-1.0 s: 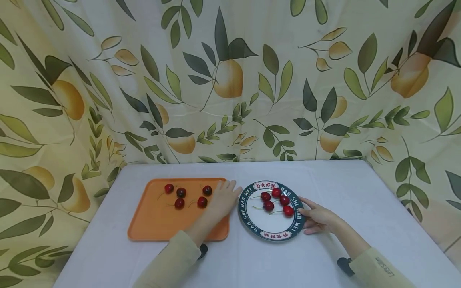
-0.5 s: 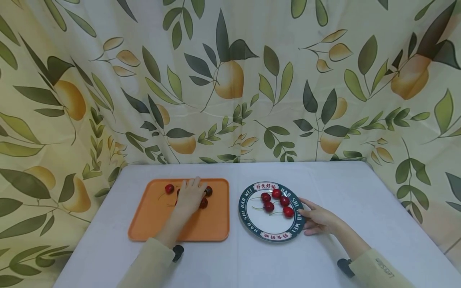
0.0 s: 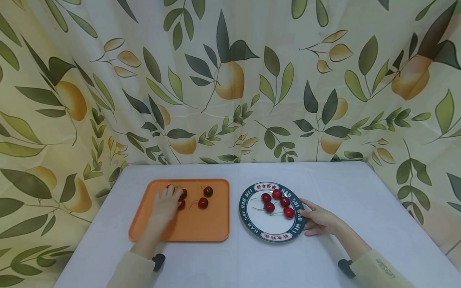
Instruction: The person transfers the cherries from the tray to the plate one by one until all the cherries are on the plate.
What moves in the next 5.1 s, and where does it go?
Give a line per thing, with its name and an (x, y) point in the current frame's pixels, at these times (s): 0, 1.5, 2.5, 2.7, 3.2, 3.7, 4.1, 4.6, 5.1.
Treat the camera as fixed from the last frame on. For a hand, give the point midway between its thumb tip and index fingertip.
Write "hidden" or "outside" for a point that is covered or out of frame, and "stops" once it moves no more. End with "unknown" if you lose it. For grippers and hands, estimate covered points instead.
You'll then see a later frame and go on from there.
red cherry: (181, 205) (181, 203) (231, 192) (244, 197) (270, 210) (283, 218) (280, 219) stops
left hand: (190, 198) (178, 203) (226, 195) (239, 199) (264, 212) (277, 219) (276, 219) (273, 218) (270, 211)

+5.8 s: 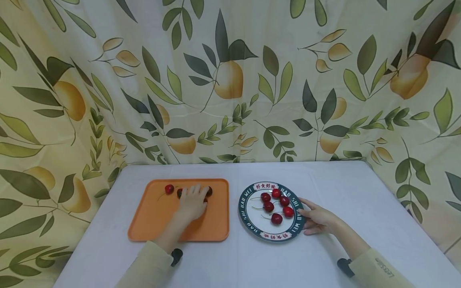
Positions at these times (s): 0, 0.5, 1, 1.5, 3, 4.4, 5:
red cherry: (202, 203) (202, 203) (202, 203) (205, 203) (262, 187) stops
left hand: (217, 195) (203, 200) (203, 203) (205, 199) (260, 186) (220, 178) (208, 186)

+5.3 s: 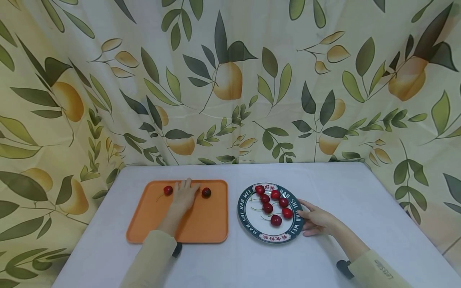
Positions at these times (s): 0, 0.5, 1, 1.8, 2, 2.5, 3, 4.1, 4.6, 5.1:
dark red cherry: (206, 193) (206, 192) (218, 184) (255, 197) (256, 201) stops
left hand: (206, 189) (207, 192) (219, 184) (252, 195) (254, 198) (254, 200) (245, 193) (174, 189) (169, 193) (167, 197)

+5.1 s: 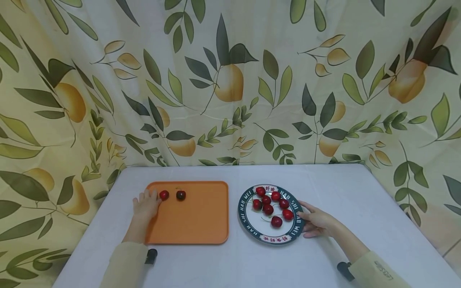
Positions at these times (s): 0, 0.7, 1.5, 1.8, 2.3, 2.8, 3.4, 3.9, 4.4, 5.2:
bright red cherry: (164, 194) (164, 195) (207, 182) (228, 187) (251, 200) (261, 212) stops
left hand: (167, 198) (167, 196) (207, 184) (228, 188) (251, 200) (260, 210) (259, 208) (231, 194) (196, 184) (187, 189)

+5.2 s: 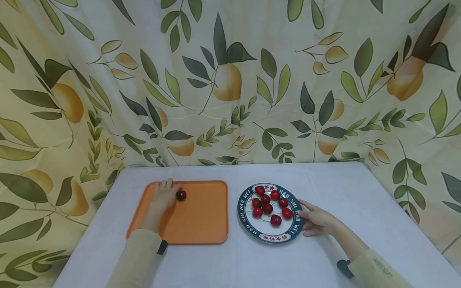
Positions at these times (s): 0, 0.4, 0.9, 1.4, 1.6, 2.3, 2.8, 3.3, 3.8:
dark red cherry: (181, 195) (181, 197) (182, 197) (187, 196) (195, 191) (237, 199) (258, 206) (266, 215) hidden
left hand: (186, 189) (184, 191) (183, 193) (191, 192) (200, 190) (242, 198) (263, 207) (271, 213) unknown

